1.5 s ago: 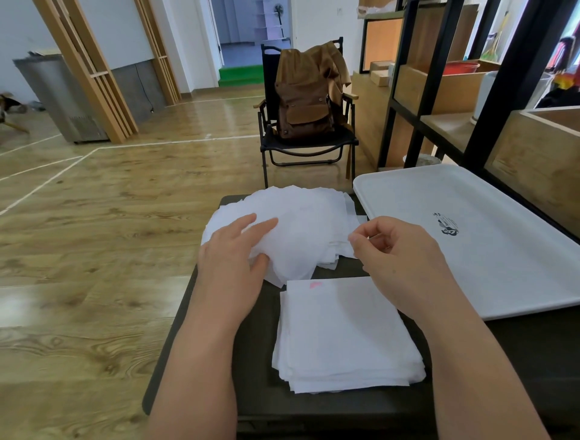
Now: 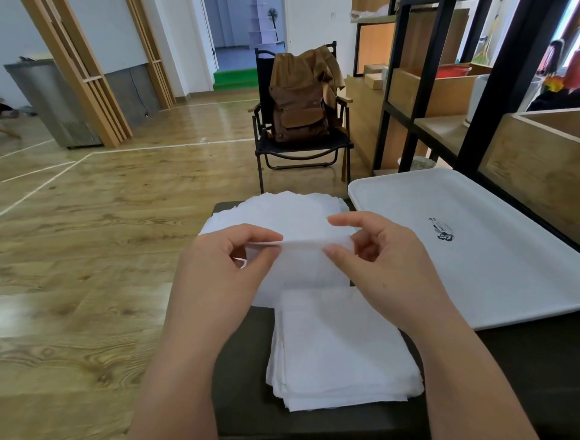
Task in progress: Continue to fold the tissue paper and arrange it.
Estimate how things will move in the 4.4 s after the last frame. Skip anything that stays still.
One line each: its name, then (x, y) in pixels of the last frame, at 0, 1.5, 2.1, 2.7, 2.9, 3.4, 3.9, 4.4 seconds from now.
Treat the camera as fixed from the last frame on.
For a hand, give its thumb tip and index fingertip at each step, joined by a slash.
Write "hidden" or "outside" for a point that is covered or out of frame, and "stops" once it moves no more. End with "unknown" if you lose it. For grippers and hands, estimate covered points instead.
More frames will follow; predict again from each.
white tissue with small pink mark: (301, 268) (343, 346) stops
white tissue with pink print: hidden hidden (282, 242) (282, 234) (271, 238) (293, 243) (310, 246) (312, 242)
left hand: (276, 246)/(284, 235) (270, 254)/(260, 203) (250, 250)/(263, 243) (270, 227)/(270, 242) (252, 204)/(268, 216) (265, 204)/(287, 206) (287, 219)/(291, 180) (288, 214)/(291, 183)
right hand: (326, 245)/(327, 223) (350, 253)/(359, 248) (343, 254)/(348, 253) (342, 249)/(346, 253) (339, 243)/(341, 250) (333, 224)/(359, 168) (337, 233)/(335, 189) (333, 229)/(327, 202)

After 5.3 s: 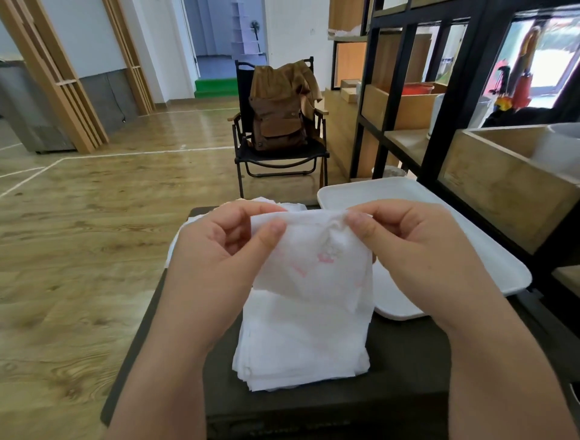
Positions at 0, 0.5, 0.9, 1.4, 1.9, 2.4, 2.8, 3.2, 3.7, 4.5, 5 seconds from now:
white tissue with pink print: (313, 259) (315, 320) (315, 317) (306, 302) (297, 331) (294, 323) stops
plain white tissue: hidden hidden hidden hidden hidden (261, 240) (267, 249) (262, 236) (268, 251) (284, 240) (286, 249)
left hand: (288, 222)/(289, 209) (306, 267)/(297, 252) (301, 255)/(275, 293) (277, 254)/(278, 254) (266, 286)/(253, 303) (240, 264)/(247, 223) (240, 242)/(241, 262) (231, 207)/(251, 213) (223, 210)/(252, 237) (182, 249)/(176, 257) (244, 233)/(247, 232)
right hand: (347, 209)/(332, 223) (346, 275)/(352, 280) (346, 280)/(355, 288) (339, 238)/(335, 250) (318, 287)/(321, 284) (305, 250)/(308, 253) (303, 245)/(305, 251) (305, 225)/(306, 221) (299, 225)/(291, 210) (312, 213)/(291, 199) (312, 215)/(289, 199)

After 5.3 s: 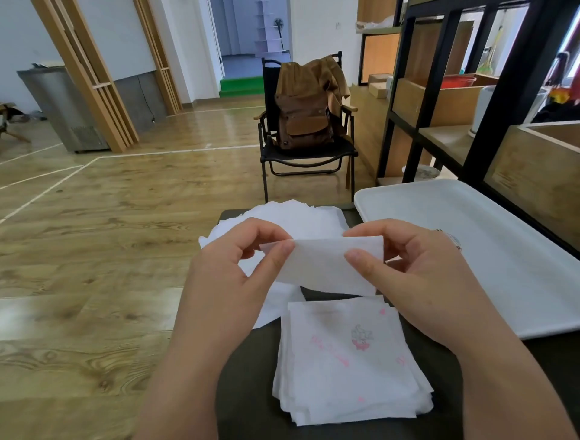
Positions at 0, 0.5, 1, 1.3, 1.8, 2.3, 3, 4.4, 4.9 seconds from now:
plain white tissue: (326, 263) (336, 303) (347, 365) (347, 365) (347, 365) (347, 365) (347, 365) hidden hidden
plain white tissue: (272, 295) (272, 295) (272, 295) (272, 295) (258, 288) (268, 257) (307, 275) (348, 357) (351, 364)
left hand: (287, 242)/(288, 243) (302, 260)/(298, 259) (247, 256)/(235, 269) (237, 268)/(207, 251) (225, 270)/(222, 275) (233, 216)/(253, 219) (292, 253)/(302, 231) (301, 314)/(283, 344) (308, 249)/(306, 242)
right hand: (348, 251)/(340, 238) (379, 245)/(373, 266) (365, 278)/(380, 291) (360, 264)/(372, 279) (356, 265)/(366, 278) (329, 271)/(339, 243) (328, 263)/(324, 248) (358, 313)/(389, 330) (373, 253)/(390, 269)

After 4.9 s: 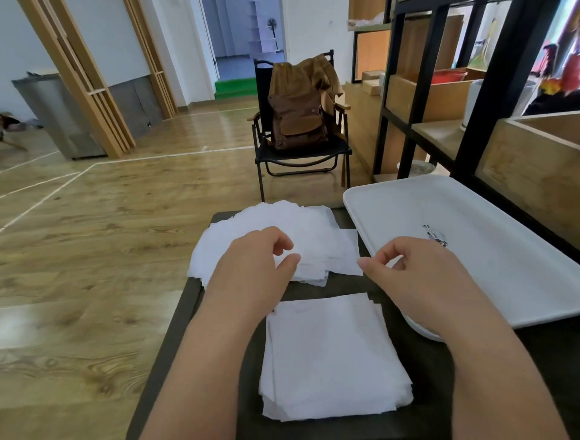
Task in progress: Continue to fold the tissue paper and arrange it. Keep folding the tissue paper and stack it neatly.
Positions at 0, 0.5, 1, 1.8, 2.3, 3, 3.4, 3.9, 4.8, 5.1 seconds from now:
plain white tissue: hidden hidden (313, 234) (278, 246) (303, 260) (286, 277) (301, 275) (332, 345) (330, 358) (330, 358)
left hand: (295, 248)/(293, 242) (339, 237)/(341, 235) (317, 217)/(320, 224) (233, 205)/(255, 203) (265, 239)/(256, 196) (267, 258)/(263, 230) (269, 254)/(262, 247) (294, 306)/(298, 293) (261, 278)/(264, 244) (256, 264)/(262, 276)
right hand: (358, 250)/(375, 266) (389, 229)/(399, 246) (383, 232)/(390, 249) (314, 243)/(325, 205) (341, 215)/(356, 174) (307, 264)/(307, 254) (325, 254)/(328, 257) (341, 292)/(354, 311) (338, 261)/(350, 271) (333, 260)/(348, 271)

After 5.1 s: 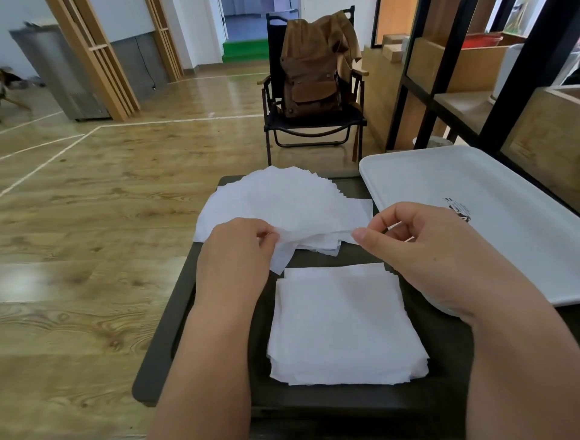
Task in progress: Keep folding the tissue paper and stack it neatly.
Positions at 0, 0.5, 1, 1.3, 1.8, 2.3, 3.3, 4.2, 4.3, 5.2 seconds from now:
plain white tissue: (299, 222) (288, 215) (298, 219) (300, 219) (311, 237) (311, 222) (344, 325) stops
white tissue with pink cartoon print: hidden hidden hidden hidden hidden hidden (292, 215) (305, 219) (292, 219) (359, 218)
left hand: (265, 228)/(271, 241) (253, 169)/(278, 184) (254, 174)/(282, 175) (262, 180)/(274, 166) (286, 204)/(288, 192) (276, 195)/(278, 197) (264, 241)/(260, 187) (283, 200)/(295, 188) (260, 194)/(284, 156) (304, 199)/(310, 196)
right hand: (351, 225)/(365, 239) (348, 211)/(348, 209) (337, 194)/(338, 168) (315, 230)/(313, 186) (333, 200)/(325, 202) (350, 196)/(336, 216) (363, 242)/(385, 257) (326, 218)/(318, 202) (327, 215)/(322, 222) (406, 183)/(391, 207)

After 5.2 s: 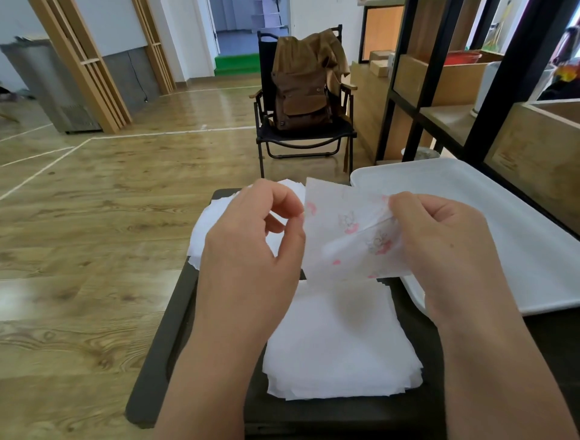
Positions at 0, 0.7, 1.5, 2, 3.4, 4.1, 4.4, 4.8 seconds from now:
white tissue with pink cartoon print: (352, 231) (322, 234) (341, 303) (337, 344) stops
plain white tissue: hidden hidden hidden (256, 259) (244, 219) (320, 279) (330, 266) (332, 249)
left hand: (297, 214)/(304, 212) (288, 200)/(296, 196) (309, 262)/(306, 244) (262, 265)/(238, 249) (210, 187)/(217, 180) (293, 258)/(288, 232) (267, 219)/(270, 246) (291, 230)/(304, 238)
right hand: (395, 198)/(381, 220) (359, 206)/(346, 182) (358, 245)/(356, 253) (351, 271)/(369, 256) (288, 234)/(273, 244) (337, 221)/(318, 248) (356, 205)/(328, 229) (372, 197)/(342, 216)

